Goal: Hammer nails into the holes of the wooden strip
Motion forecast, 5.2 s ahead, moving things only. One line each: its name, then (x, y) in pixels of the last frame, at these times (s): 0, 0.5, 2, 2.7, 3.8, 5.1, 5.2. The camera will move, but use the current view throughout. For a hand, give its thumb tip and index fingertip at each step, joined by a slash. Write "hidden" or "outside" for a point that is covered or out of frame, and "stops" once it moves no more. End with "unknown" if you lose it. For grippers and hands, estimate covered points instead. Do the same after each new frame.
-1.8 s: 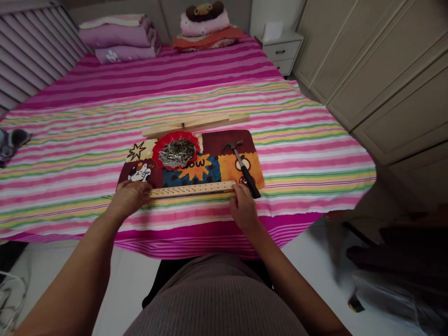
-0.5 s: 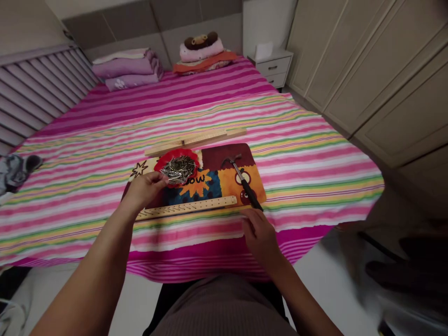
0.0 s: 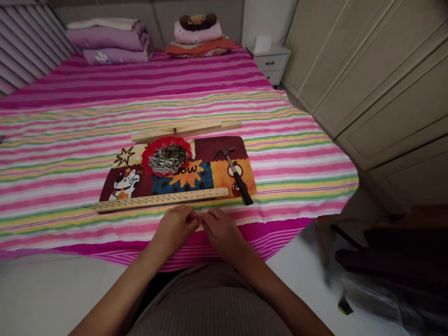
claw hammer with black handle: (236, 175) (236, 175) (236, 175) (234, 172) (209, 216) (243, 180) (244, 181)
small steel nail: (199, 218) (197, 193) (192, 196) (191, 195) (191, 195) hidden hidden
left hand: (194, 220)/(194, 225) (188, 214)/(188, 212) (189, 201)/(191, 197) (191, 197)/(192, 196) (190, 198)/(193, 200) (158, 187)/(160, 184) (151, 179)/(153, 177)
right hand: (202, 221)/(198, 223) (198, 191)/(195, 194) (193, 195)/(191, 201) (227, 179)/(228, 171) (210, 221)/(202, 218) (239, 187)/(237, 178) (236, 192)/(233, 183)

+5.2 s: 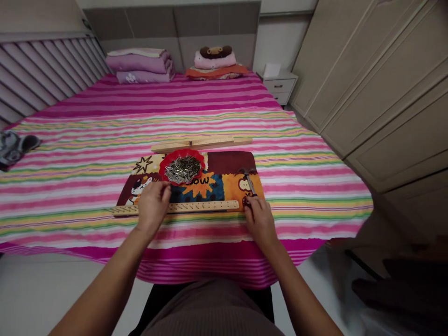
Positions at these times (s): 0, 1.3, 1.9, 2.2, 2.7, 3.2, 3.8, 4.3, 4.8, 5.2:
small steel nail: hidden hidden (179, 185) (209, 218) (217, 206) (210, 204) stops
left hand: (169, 187)/(170, 185) (169, 175)/(168, 178) (178, 187)/(174, 187) (206, 220)/(202, 222) (204, 222)/(202, 217) (203, 216)/(204, 214) (206, 213)/(209, 207) (208, 210)/(210, 206) (210, 206)/(211, 205) (209, 207)/(209, 208)
right hand: (248, 206)/(245, 197) (256, 235)/(249, 227) (244, 226)/(236, 222) (216, 225)/(208, 222) (218, 208)/(215, 211) (212, 203)/(209, 206) (212, 202)/(208, 206) (212, 205)/(209, 210) (219, 204)/(214, 205) (253, 192)/(254, 191)

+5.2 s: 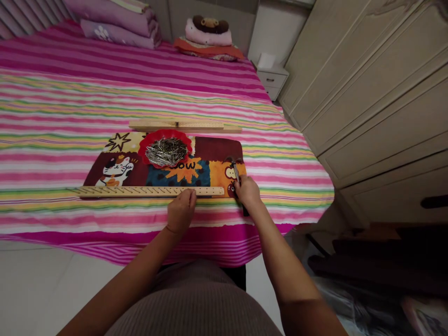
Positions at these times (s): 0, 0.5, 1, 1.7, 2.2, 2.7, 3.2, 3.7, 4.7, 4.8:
claw hammer with black handle: (239, 183) (239, 213) (216, 214) (228, 195) (238, 181) stops
left hand: (193, 192)/(193, 194) (192, 192)/(192, 195) (191, 194)/(192, 198) (192, 192)/(192, 193) (190, 196)/(192, 191) (162, 196)/(163, 194) (138, 194)/(140, 193) (154, 158)/(157, 157) (148, 153)/(147, 157) (157, 159)/(154, 164)
right hand: (237, 181)/(238, 179) (231, 197)/(224, 191) (210, 210)/(205, 194) (224, 191)/(221, 175) (233, 183)/(233, 172) (215, 194)/(212, 187) (213, 192)/(208, 183) (228, 194)/(221, 187) (228, 193)/(220, 188) (222, 190)/(215, 186)

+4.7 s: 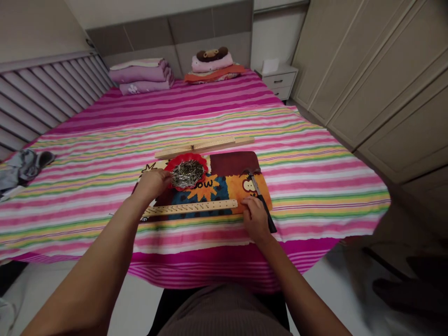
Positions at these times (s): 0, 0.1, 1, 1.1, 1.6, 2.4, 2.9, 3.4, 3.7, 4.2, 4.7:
claw hammer with black handle: (260, 197) (260, 197) (260, 197) (260, 197) (260, 197) (260, 197) (256, 196) (258, 210) (236, 229) (230, 224) (245, 202)
small steel nail: (173, 175) (176, 180) (217, 203) (215, 202) (214, 202) (215, 202) (212, 204) (213, 203) (213, 204) (213, 204) hidden
left hand: (171, 178)/(170, 181) (177, 183)/(176, 188) (205, 224)/(205, 219) (204, 224)/(205, 220) (209, 216)/(212, 211) (212, 207)/(214, 204) (212, 207)/(214, 207) stops
right hand: (248, 207)/(239, 203) (241, 206)/(233, 202) (219, 202)/(216, 205) (216, 201)/(214, 204) (215, 202)/(213, 205) (215, 205)/(213, 209) (254, 192)/(253, 188) (251, 200)/(246, 195) (231, 221)/(222, 209) (226, 219)/(219, 203) (242, 200)/(238, 186)

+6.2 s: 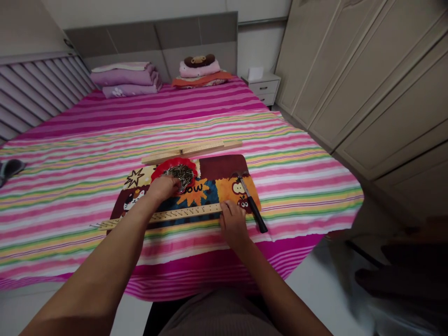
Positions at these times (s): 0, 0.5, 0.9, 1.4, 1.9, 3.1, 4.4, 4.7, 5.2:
small steel nail: hidden (164, 181) (169, 189) (205, 244) (208, 225) (211, 207) stops
left hand: (176, 188)/(178, 189) (163, 184)/(165, 184) (171, 194)/(171, 189) (205, 245)/(201, 242) (204, 233)/(201, 236) (209, 214)/(210, 210) stops
right hand: (222, 213)/(219, 203) (223, 214)/(218, 203) (223, 213)/(219, 203) (211, 245)/(202, 244) (215, 226)/(211, 229) (212, 209)/(211, 211) (213, 208)/(209, 210) (213, 211)/(209, 211) (248, 196)/(247, 190)

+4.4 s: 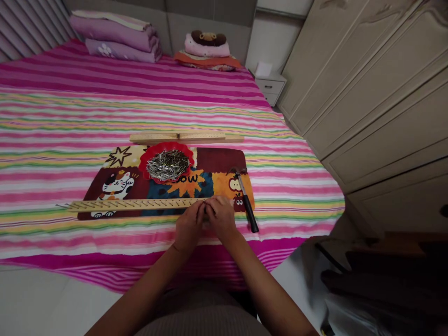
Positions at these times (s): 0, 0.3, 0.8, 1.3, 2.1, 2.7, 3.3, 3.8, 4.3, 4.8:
claw hammer with black handle: (245, 197) (245, 197) (244, 197) (243, 225) (228, 227) (239, 202) (244, 191) stops
left hand: (202, 206)/(204, 202) (203, 205)/(204, 206) (203, 205)/(203, 204) (203, 204)/(203, 205) (203, 204)/(203, 207) (201, 206)/(205, 205) (202, 206)/(203, 202) (175, 201)/(175, 198) (164, 175)/(163, 177) (164, 175)/(164, 176)
right hand: (207, 202)/(202, 204) (206, 205)/(202, 204) (243, 194)/(242, 188) (236, 213)/(229, 200) (225, 226)/(215, 202) (236, 201)/(231, 183) (238, 194)/(236, 182) (235, 238)/(228, 229) (231, 243)/(223, 236) (230, 242)/(222, 237)

